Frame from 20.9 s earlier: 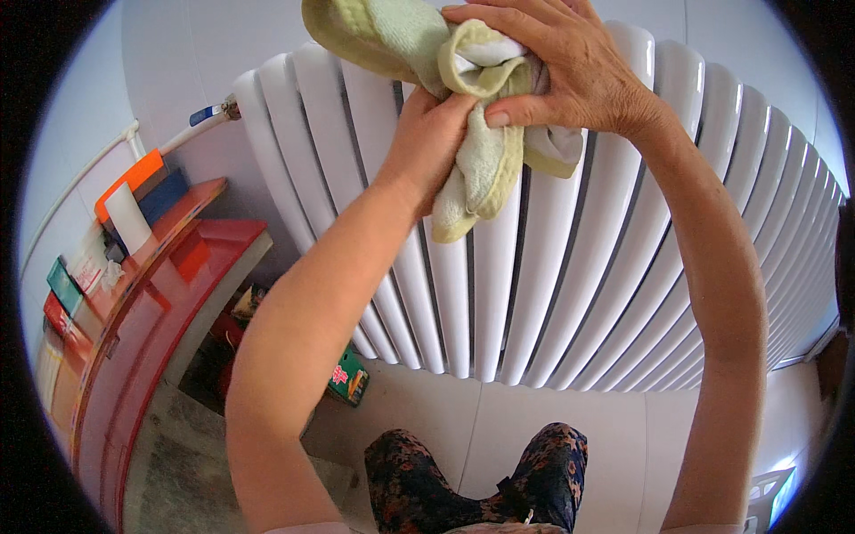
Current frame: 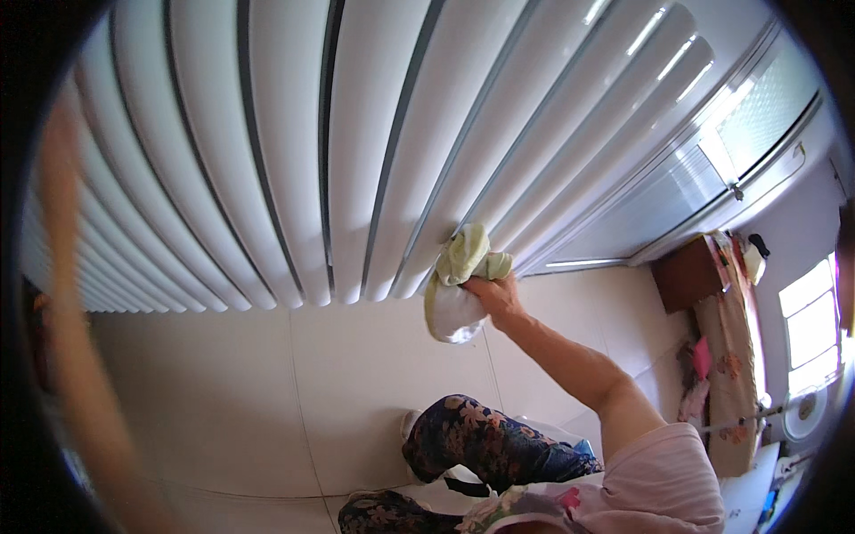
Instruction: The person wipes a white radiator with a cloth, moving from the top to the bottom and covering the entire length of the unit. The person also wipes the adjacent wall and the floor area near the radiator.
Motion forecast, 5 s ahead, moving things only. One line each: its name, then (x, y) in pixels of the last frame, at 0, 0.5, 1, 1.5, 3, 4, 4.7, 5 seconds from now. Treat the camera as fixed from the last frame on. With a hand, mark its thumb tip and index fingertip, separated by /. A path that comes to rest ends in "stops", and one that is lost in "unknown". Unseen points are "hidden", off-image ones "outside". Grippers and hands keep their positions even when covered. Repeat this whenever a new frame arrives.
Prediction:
pale green cleaning cloth: (460, 280) (520, 225) (604, 156) (530, 268) (486, 253) (433, 322) (468, 304) (492, 282)
right hand: (464, 282)/(469, 260) (528, 226)/(532, 211) (598, 167)/(624, 142) (527, 260)/(521, 255) (464, 256)/(451, 255) (426, 321)/(416, 321) (470, 302)/(460, 297) (493, 283)/(486, 279)

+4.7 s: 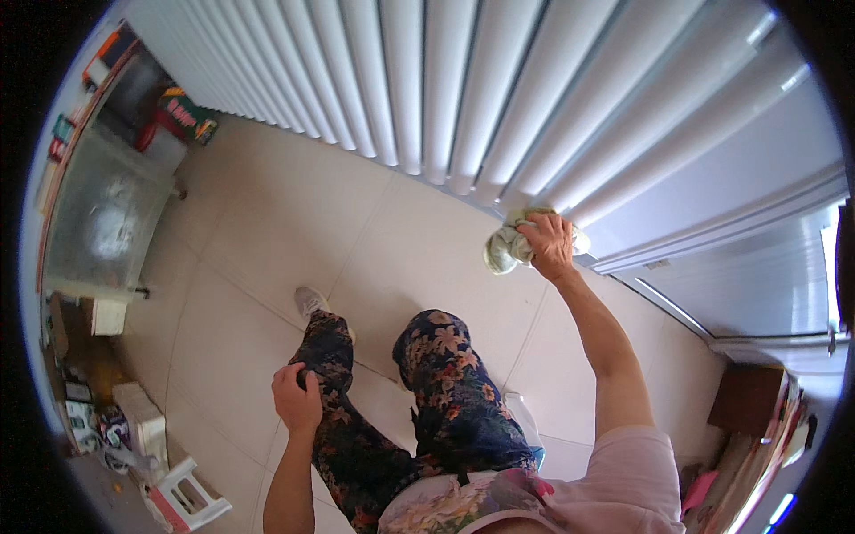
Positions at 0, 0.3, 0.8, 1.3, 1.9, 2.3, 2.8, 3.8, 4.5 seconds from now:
pale green cleaning cloth: (526, 240) (559, 231) (588, 196) (639, 159) (644, 86) (654, 2) (586, 110) (649, 130) (620, 173)
left hand: (309, 374)/(300, 366) (302, 369)/(293, 362) (315, 356)/(304, 347) (331, 346)/(320, 340) (331, 350)/(319, 343) (329, 352)/(318, 345) (329, 352)/(319, 345) (325, 348)/(315, 342) (326, 349)/(314, 340)
right hand: (530, 240)/(523, 229) (559, 234)/(554, 224) (598, 208)/(613, 187) (636, 157)/(635, 144) (640, 97)/(643, 72) (650, 31)/outside (569, 99)/(557, 79) (641, 140)/(649, 121) (619, 178)/(615, 166)

